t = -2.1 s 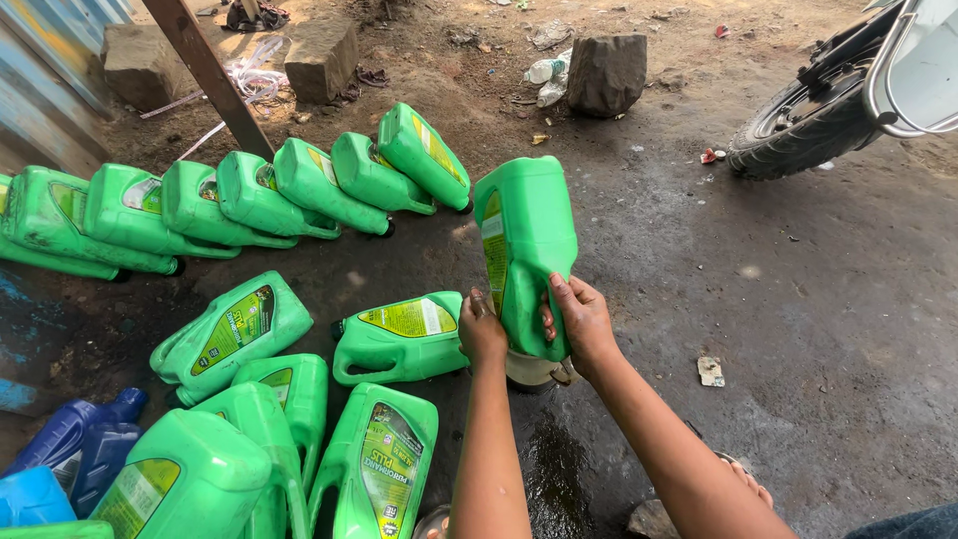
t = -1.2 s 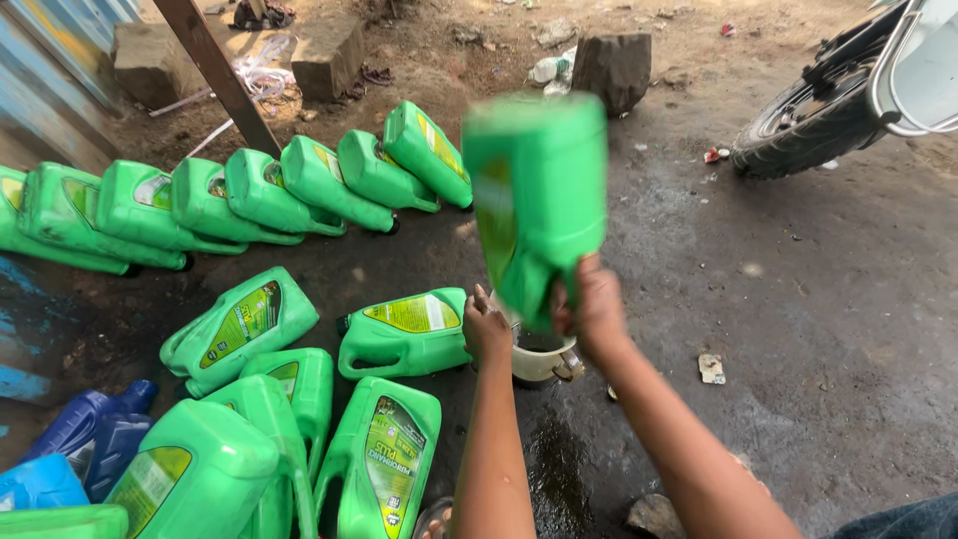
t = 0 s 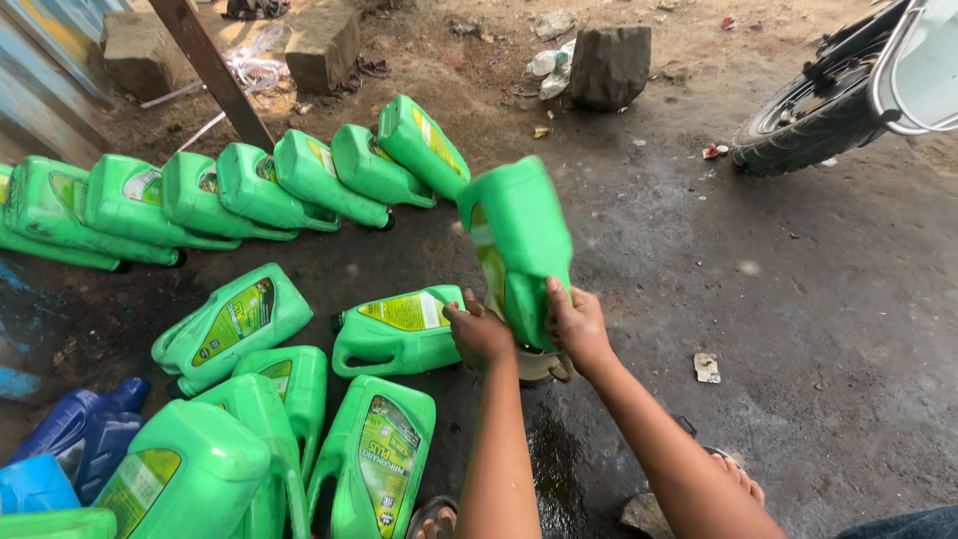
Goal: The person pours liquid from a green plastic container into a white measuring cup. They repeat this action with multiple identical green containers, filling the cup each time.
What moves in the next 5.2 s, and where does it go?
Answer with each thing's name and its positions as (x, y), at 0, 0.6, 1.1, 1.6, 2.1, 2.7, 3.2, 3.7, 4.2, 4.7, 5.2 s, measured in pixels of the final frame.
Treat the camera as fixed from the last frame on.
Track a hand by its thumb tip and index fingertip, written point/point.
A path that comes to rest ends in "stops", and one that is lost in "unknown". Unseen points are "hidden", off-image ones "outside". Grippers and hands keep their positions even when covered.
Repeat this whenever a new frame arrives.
green plastic oil container: (516, 247) (522, 233) (509, 190) (503, 193) (528, 190) (590, 142) (554, 188) (543, 212) (532, 211) (512, 237) (514, 215)
left hand: (470, 293)/(460, 306) (471, 295)/(468, 300) (467, 305)/(464, 304) (469, 308)/(465, 308) (479, 290)/(473, 300) (476, 286)/(488, 285) (485, 287)/(497, 284) (488, 288)/(499, 282) (484, 286)/(500, 280) (484, 291)/(499, 285) (484, 296)/(499, 290)
right hand: (568, 258)/(564, 294) (560, 262)/(559, 293) (558, 280)/(561, 283) (557, 277)/(552, 286) (583, 261)/(577, 289) (608, 272)/(592, 290) (570, 275)/(561, 284) (573, 274)/(561, 293) (556, 270)/(548, 282) (547, 268)/(546, 290) (553, 273)/(549, 289)

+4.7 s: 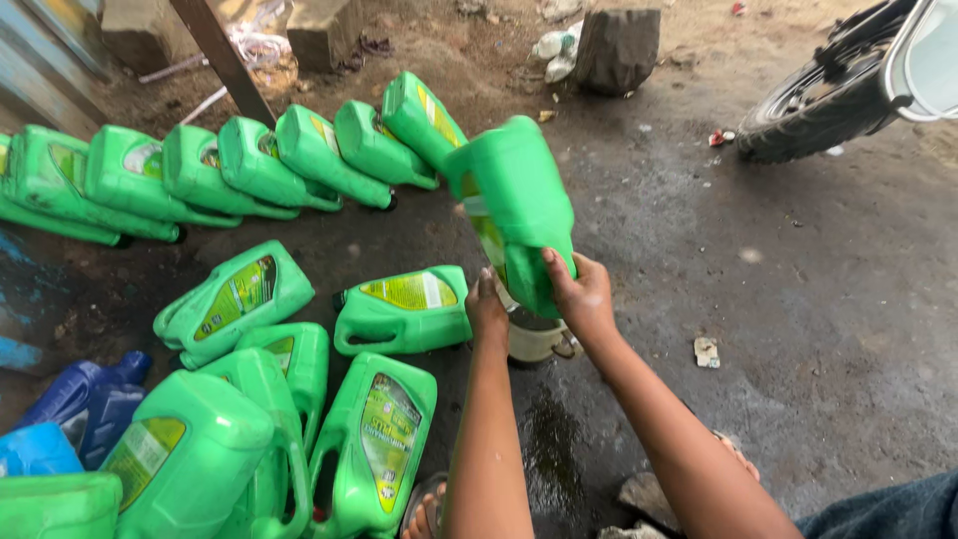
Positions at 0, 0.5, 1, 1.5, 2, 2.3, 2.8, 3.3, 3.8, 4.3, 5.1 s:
green plastic oil container: (513, 214) (516, 191) (572, 141) (523, 197) (506, 217) (518, 208) (507, 192) (515, 144) (521, 209) (512, 203) (575, 164)
left hand: (484, 271)/(499, 266) (484, 275)/(499, 270) (483, 276)/(498, 273) (480, 271)/(496, 267) (481, 274)/(497, 270) (481, 274)/(496, 272) (486, 270)/(498, 271) (487, 269)/(501, 269) (484, 281)/(491, 281) (471, 275)/(492, 293) (474, 278)/(485, 294)
right hand: (547, 245)/(545, 266) (553, 248)/(548, 264) (584, 263)/(575, 272) (553, 245)/(553, 262) (531, 251)/(542, 265) (549, 244)/(551, 274) (538, 236)/(550, 266) (551, 234)/(554, 255) (557, 233)/(554, 266) (551, 250)/(544, 261) (598, 218)/(589, 246)

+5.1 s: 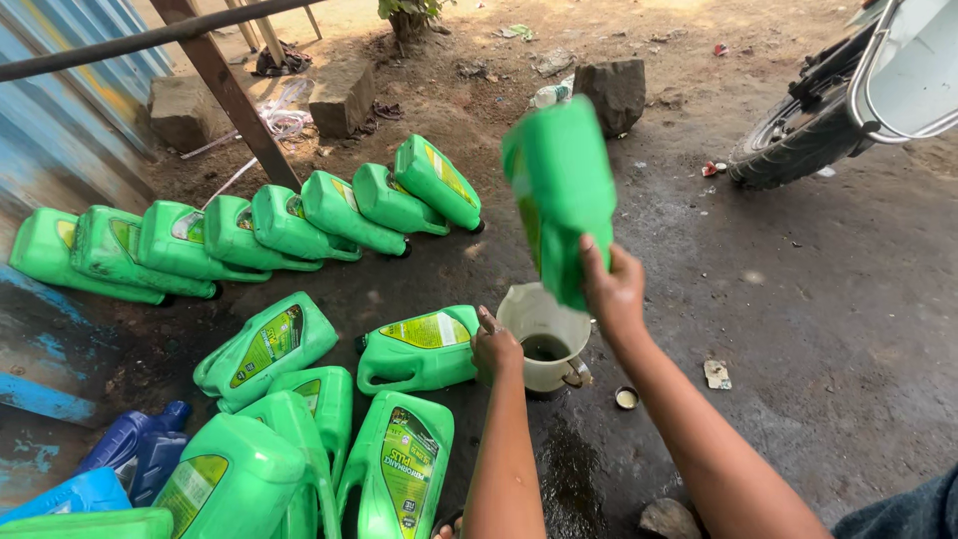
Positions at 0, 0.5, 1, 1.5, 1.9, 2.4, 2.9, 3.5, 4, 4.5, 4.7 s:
green plastic oil container: (560, 198) (503, 205) (589, 169) (522, 259) (520, 263) (540, 213) (493, 233) (434, 238) (411, 255) (441, 304) (450, 308)
black screw cap: (627, 398) (627, 398) (627, 398) (627, 398) (627, 398) (627, 398) (627, 398) (604, 387) (630, 264) (541, 297) (548, 295)
left hand: (480, 309)/(491, 324) (475, 306)/(493, 326) (474, 312)/(490, 327) (473, 317)/(488, 332) (476, 312)/(485, 325) (480, 314)/(472, 324) (469, 290)/(478, 263) (452, 271)/(442, 255) (414, 276)/(429, 255) (439, 312)/(458, 292) (449, 316)/(460, 300)
right hand: (585, 245)/(580, 271) (547, 278)/(546, 286) (567, 278)/(563, 284) (536, 291)/(538, 305) (541, 289)/(541, 305) (558, 280)/(563, 293) (589, 239)/(582, 286) (594, 392)/(600, 364) (622, 277)/(631, 250) (536, 315)/(540, 283) (552, 327)/(552, 289)

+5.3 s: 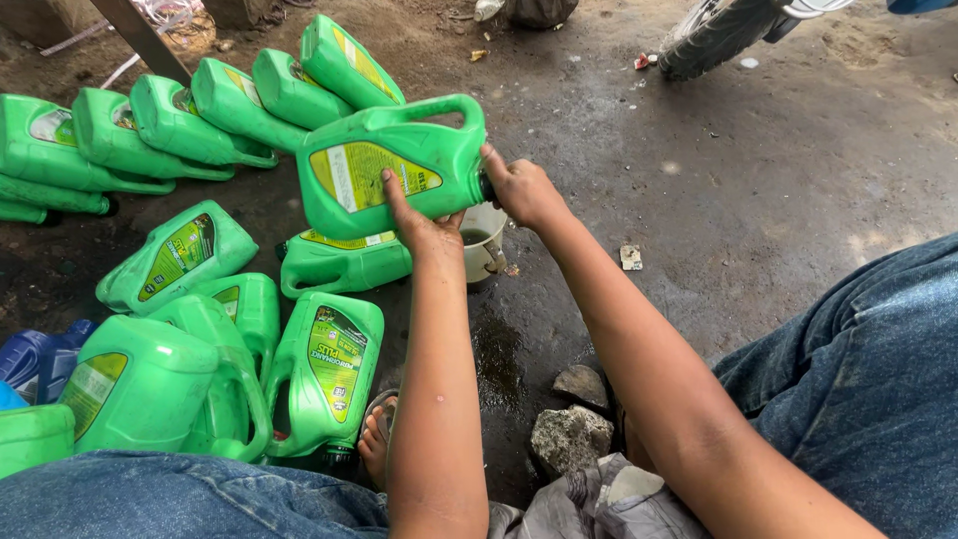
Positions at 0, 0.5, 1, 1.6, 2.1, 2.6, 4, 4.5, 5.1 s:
green plastic oil container: (389, 168) (397, 173) (407, 158) (380, 128) (373, 119) (386, 137) hidden hidden hidden
left hand: (382, 174)/(400, 167) (384, 177)/(404, 170) (390, 160)/(412, 150) (387, 141)/(379, 148) (386, 133)/(366, 138) (392, 149)/(373, 165) unknown
right hand: (488, 158)/(500, 192) (481, 161)/(490, 156) (481, 147)/(492, 149) (483, 135)/(492, 162) (494, 144)/(497, 182) (482, 159)/(480, 190) (521, 112)/(514, 127) (530, 88)/(522, 95) (530, 110)/(526, 116)

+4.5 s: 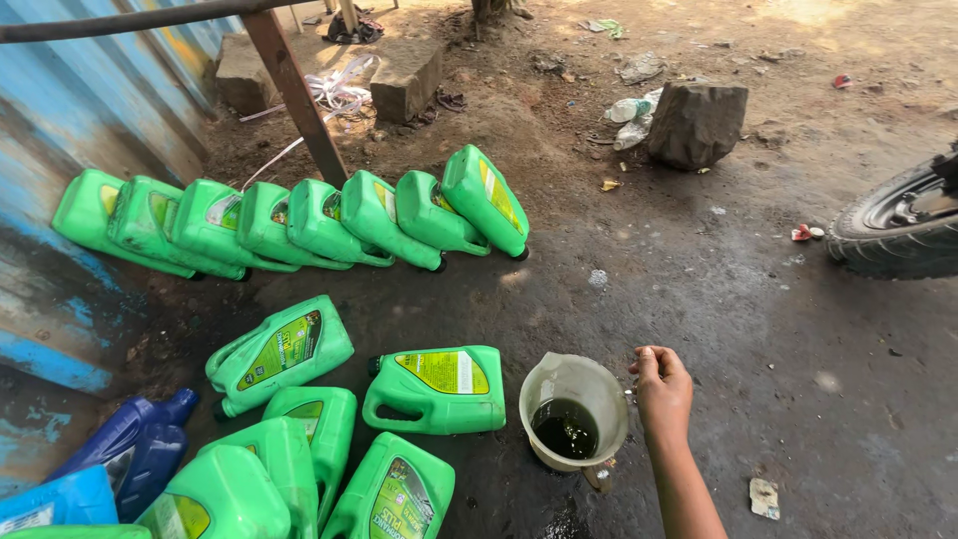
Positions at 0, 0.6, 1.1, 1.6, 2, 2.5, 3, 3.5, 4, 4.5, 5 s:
green plastic oil container: (485, 201) (485, 201) (307, 292) (312, 230) (328, 226) (367, 235) (378, 314) (502, 288) (506, 279) (490, 308) (540, 268)
right hand: (646, 351)/(635, 352) (641, 365)/(634, 366) (557, 498)/(561, 502) (562, 512)/(562, 501) (557, 517)/(555, 507) (567, 533)/(566, 520) (591, 509)/(598, 489) (530, 458)/(537, 435) (535, 454)/(548, 441) (553, 477)/(559, 437) (625, 424)/(592, 446)

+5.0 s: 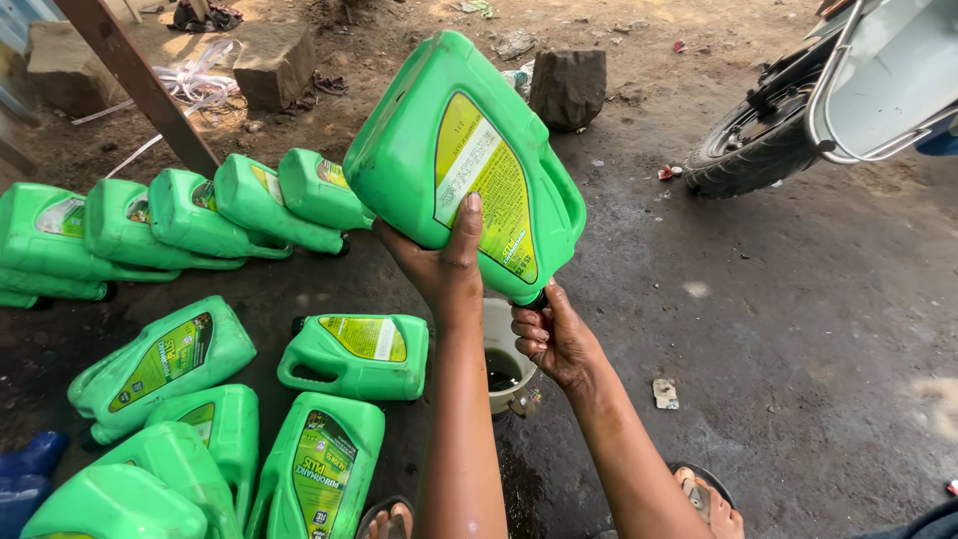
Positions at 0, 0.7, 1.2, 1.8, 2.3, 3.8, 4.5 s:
green plastic oil container: (469, 168) (550, 211) (534, 212) (516, 202) (578, 202) (499, 203) (503, 175)
left hand: (471, 202)/(397, 179) (530, 253)/(474, 196) (557, 255)/(466, 215) (497, 237)/(438, 191) (580, 244)/(487, 184) (416, 254)/(450, 211) (491, 277)/(455, 252)
right hand: (548, 275)/(522, 299) (495, 363)/(485, 349) (488, 357)/(493, 335) (492, 365)/(479, 352) (476, 347)/(488, 319) (579, 387)/(564, 384) (566, 286)/(579, 264)

